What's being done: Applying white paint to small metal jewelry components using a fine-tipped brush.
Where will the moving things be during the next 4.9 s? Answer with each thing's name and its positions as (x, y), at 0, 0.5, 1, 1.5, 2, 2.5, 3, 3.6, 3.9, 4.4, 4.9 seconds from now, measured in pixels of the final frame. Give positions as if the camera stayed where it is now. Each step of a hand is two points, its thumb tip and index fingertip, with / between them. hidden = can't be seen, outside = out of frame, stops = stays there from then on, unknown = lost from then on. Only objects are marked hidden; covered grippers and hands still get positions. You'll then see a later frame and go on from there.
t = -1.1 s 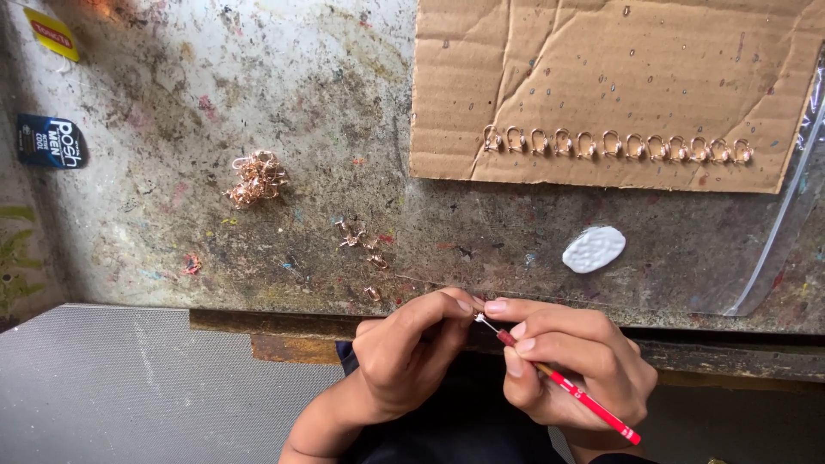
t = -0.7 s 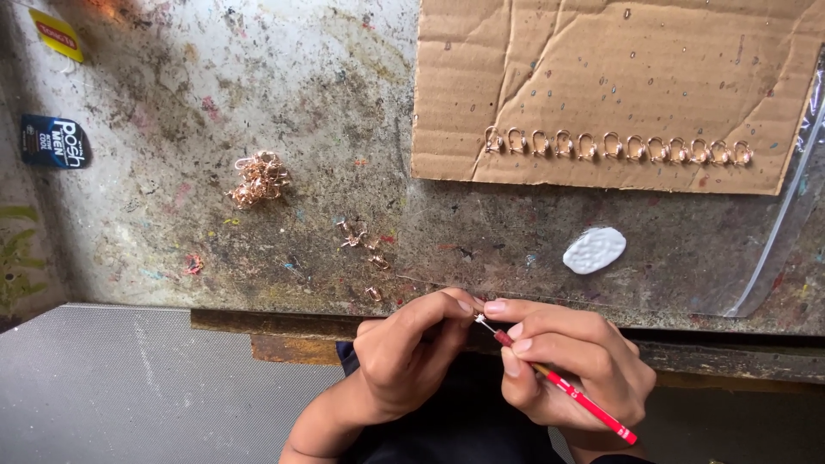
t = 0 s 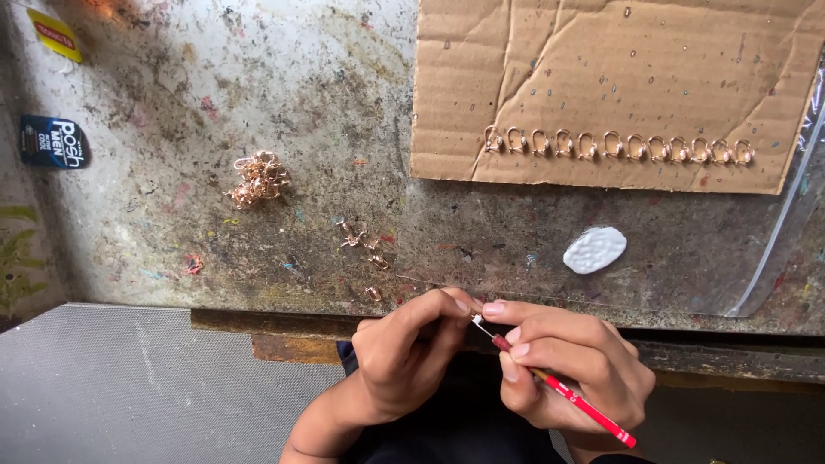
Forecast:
red fine-tipped paintbrush: (557, 384) (560, 384) (562, 381) (560, 376) (697, 344) (693, 340) (681, 380) (566, 374) (565, 375) (567, 383) (556, 380)
right hand: (511, 346)/(522, 350) (511, 346)/(523, 353) (512, 343)/(522, 349) (515, 347)/(535, 346) (659, 304)/(669, 312) (647, 297)/(653, 304) (625, 350)/(641, 349) (514, 336)/(524, 348) (511, 337)/(524, 349) (517, 345)/(526, 349) (507, 340)/(522, 350)

